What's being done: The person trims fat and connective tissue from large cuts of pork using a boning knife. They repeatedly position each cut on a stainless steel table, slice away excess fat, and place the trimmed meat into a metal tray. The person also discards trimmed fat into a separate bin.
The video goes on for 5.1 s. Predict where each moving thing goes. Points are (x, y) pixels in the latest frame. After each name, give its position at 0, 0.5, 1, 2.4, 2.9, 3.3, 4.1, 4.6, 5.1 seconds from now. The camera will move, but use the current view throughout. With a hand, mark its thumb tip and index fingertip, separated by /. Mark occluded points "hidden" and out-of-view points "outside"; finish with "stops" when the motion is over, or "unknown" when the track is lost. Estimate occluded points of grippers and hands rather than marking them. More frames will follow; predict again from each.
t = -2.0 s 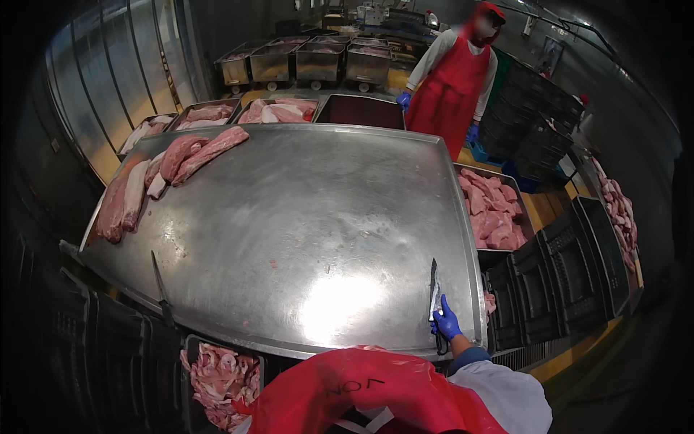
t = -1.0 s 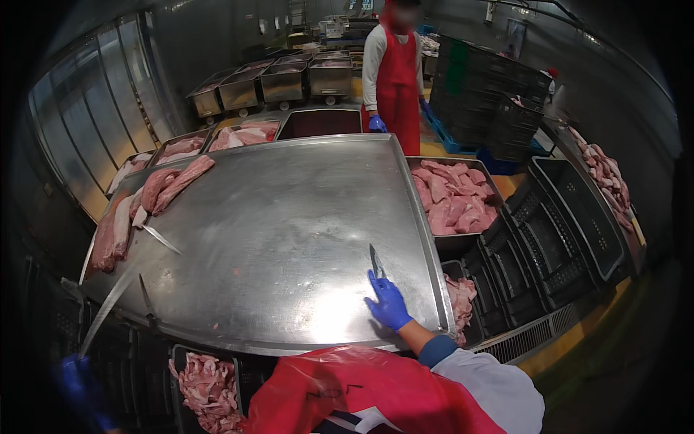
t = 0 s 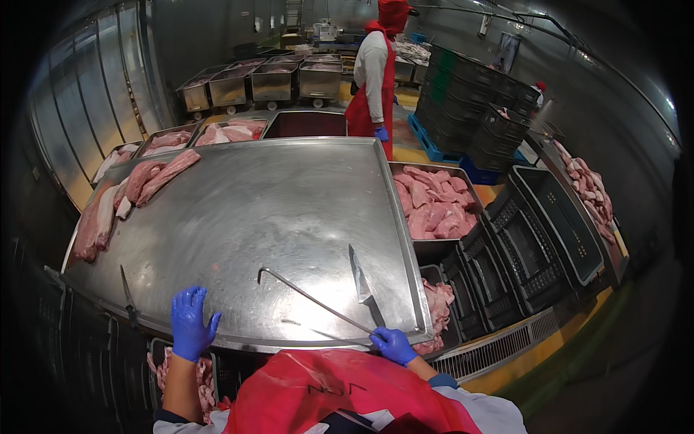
long metal meat hook: (317, 302) (286, 295) (219, 242) (172, 216) (262, 280) (290, 184) (118, 214) (148, 203) (233, 212)
thick pork loin: (141, 178) (141, 178) (141, 178) (150, 208) (215, 271) (225, 286) stops
fat-covered pork loin: hidden hidden hidden (139, 191) (197, 232) (225, 238) stops
long lean pork loin: (168, 176) (168, 176) (168, 176) (178, 198) (216, 192) stops
long fat-covered pork loin: (105, 215) (105, 215) (105, 215) (105, 215) (105, 215) (105, 215) (104, 221) (126, 218) (185, 233)
small fatty pork cut: (124, 206) (124, 206) (124, 206) (124, 206) (124, 206) (124, 206) (124, 206) (127, 192) (138, 187)
left hand: (217, 316)/(204, 291) (208, 344)/(195, 325) (189, 336)/(179, 325) (170, 316)/(162, 311) stops
right hand: (370, 338)/(372, 337) (342, 328)/(345, 326) (268, 277)/(264, 277) (203, 240)/(192, 222) (302, 295)/(305, 294) (277, 251)/(280, 252) (140, 219)/(131, 210) (177, 212)/(165, 203) (243, 228)/(236, 213)

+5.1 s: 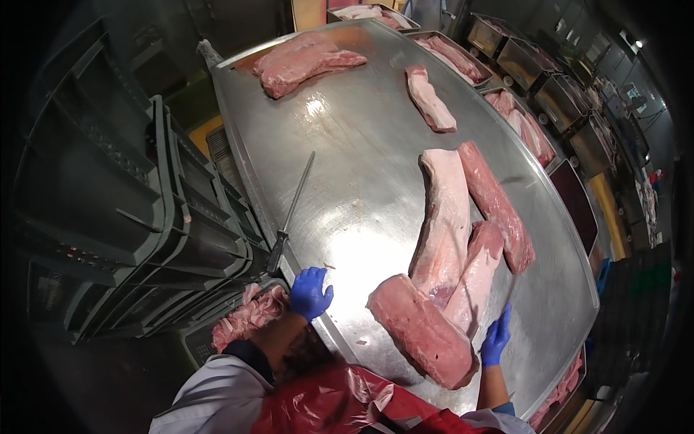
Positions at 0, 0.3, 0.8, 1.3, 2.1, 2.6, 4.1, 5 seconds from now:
black-handled knife: (484, 422) (484, 422) (484, 422) (484, 422) (483, 423) (477, 420) outside outside
long metal meat hook: (510, 291) (518, 262) (528, 205) (519, 335) (163, 361) hidden hidden hidden
honing steel: (292, 212) (292, 212) (292, 212) (292, 212) (292, 212) (292, 212) (447, 375) (456, 413)
small fatty pork cut: (429, 100) (429, 100) (472, 163) (491, 250) stops
left hand: (330, 287)/(325, 271) (327, 287)/(323, 271) (325, 280)/(320, 266) (342, 284)/(339, 262) (148, 390)/(144, 388) unknown
right hand: (499, 316)/(512, 297) (499, 171)/(512, 147) (557, 247)/(551, 236) (486, 388)/(484, 388) outside/(477, 427) outside/(481, 431) outside outside

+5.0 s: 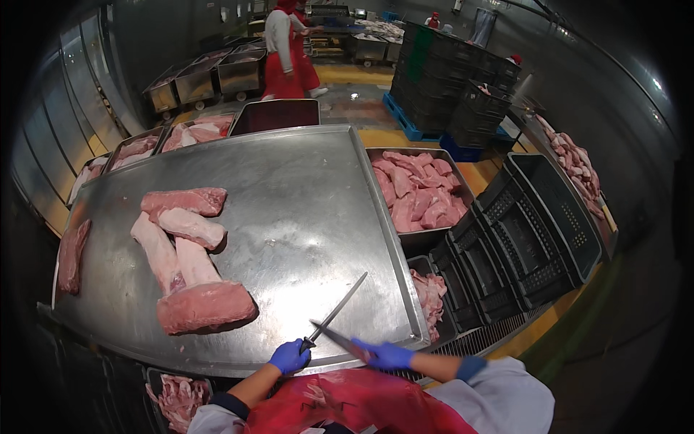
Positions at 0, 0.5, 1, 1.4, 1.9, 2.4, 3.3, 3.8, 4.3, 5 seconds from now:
black-handled knife: (349, 345) (263, 298) (255, 250) (263, 280) (331, 307) (346, 326) (426, 330) (426, 322) (383, 290) (346, 226)
honing steel: (334, 312) (290, 284) (252, 278) (265, 317) (133, 319) (141, 301) stops
thick pork loin: (206, 307) (206, 307) (206, 307) (206, 307) (206, 307) (209, 301) (290, 274) (309, 271) (316, 265) (321, 262)
left hand: (309, 352)/(302, 348) (283, 337)/(286, 344) (214, 341)/(209, 331) (222, 358)/(220, 351) (147, 342)/(145, 345) (213, 312)/(196, 278) (313, 353)/(315, 335) (325, 248)/(311, 237) (327, 239)/(320, 217) (332, 238)/(328, 217)
right hand: (359, 343)/(351, 326) (289, 321)/(276, 295) (286, 287)/(285, 279) (285, 312)/(285, 318) (338, 322)/(336, 327) (352, 347)/(347, 348) (424, 345)/(419, 345) (421, 344)/(419, 346) (381, 291)/(386, 274) (347, 229)/(350, 212)

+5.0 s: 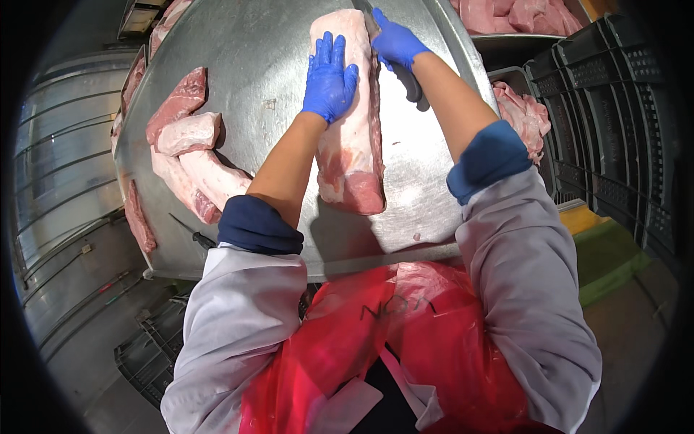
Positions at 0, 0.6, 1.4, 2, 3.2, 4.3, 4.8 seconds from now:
black-handled knife: (380, 38) (377, 136) (441, 279) (512, 200) (335, 218) (385, 100) (306, 183)
thick pork loin: (349, 112) (343, 121) (343, 114) (342, 147) (319, 179) (358, 180) (363, 176)
left hand: (355, 67)/(339, 37) (344, 86)/(325, 56) (375, 116)/(320, 77) (360, 126)/(325, 100) (181, 380)/(162, 364) (316, 170)/(319, 175) (315, 171)/(320, 172)
right hand: (378, 46)/(380, 14) (382, 153)/(383, 109) (450, 310)/(455, 273) (505, 235)/(523, 193) (345, 226)/(321, 194) (398, 126)/(396, 80) (330, 193)/(318, 172)

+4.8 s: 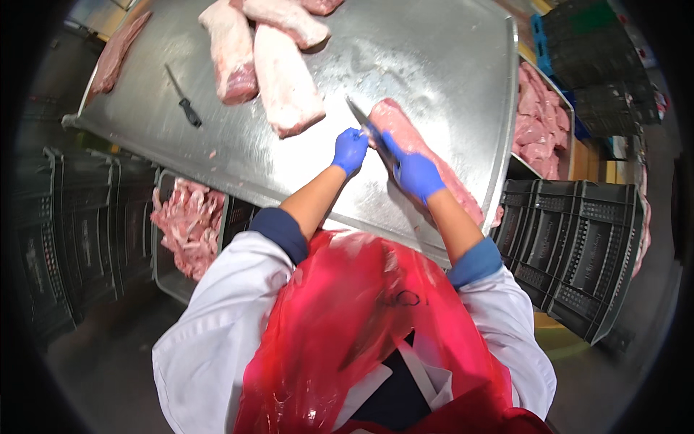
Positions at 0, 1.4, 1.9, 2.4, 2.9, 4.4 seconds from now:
black-handled knife: (375, 136) (433, 210) (458, 150) (426, 132) (425, 130) (429, 186)
small scraps of pork fat: (367, 137) (306, 136) (396, 153) hidden hidden (400, 155)
left hand: (368, 135)/(369, 139) (310, 135)/(310, 136) (402, 162)/(402, 161) (401, 156)/(400, 158) (409, 159)/(406, 165) (402, 161)/(403, 164)
right hand: (390, 156)/(389, 137) (459, 233)/(444, 207) (460, 179)/(467, 146) (435, 161)/(435, 128) (435, 159)/(435, 125) (448, 204)/(433, 176)

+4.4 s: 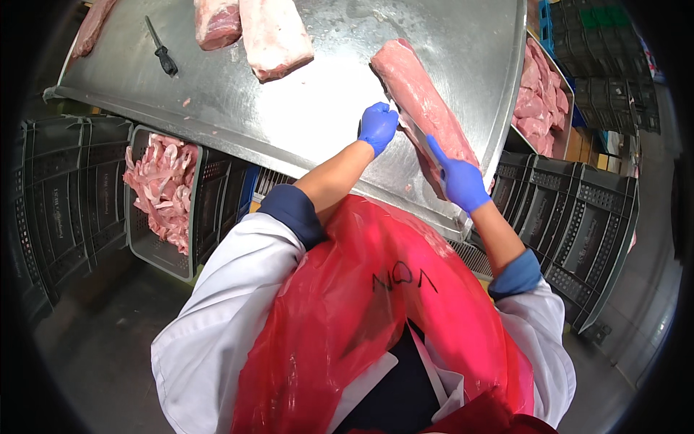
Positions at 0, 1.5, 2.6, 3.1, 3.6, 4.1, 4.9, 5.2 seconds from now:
black-handled knife: (423, 143) (434, 156) (396, 129) (409, 171) (426, 206) (450, 208) (479, 220) (483, 209)
thick pork loin: (425, 112) (417, 96) (417, 96) (417, 96) (417, 96) (417, 96) (398, 75) (437, 89)
small scraps of pork fat: (393, 109) (326, 62) (383, 144) (381, 151) (369, 98) (514, 206) hidden hidden
left hand: (395, 115)/(395, 118) (325, 67)/(328, 65) (382, 140)/(378, 142) (377, 141)/(374, 142) (395, 106)/(395, 101) (454, 145)/(480, 125) (374, 71)/(373, 71) (407, 129)/(417, 108)
right hand: (442, 164)/(428, 133) (461, 202)/(451, 172) (417, 168)/(411, 133) (422, 204)/(414, 171) (445, 233)/(441, 202) (442, 236)/(463, 211) (464, 239)/(488, 222) (470, 226)/(493, 209)

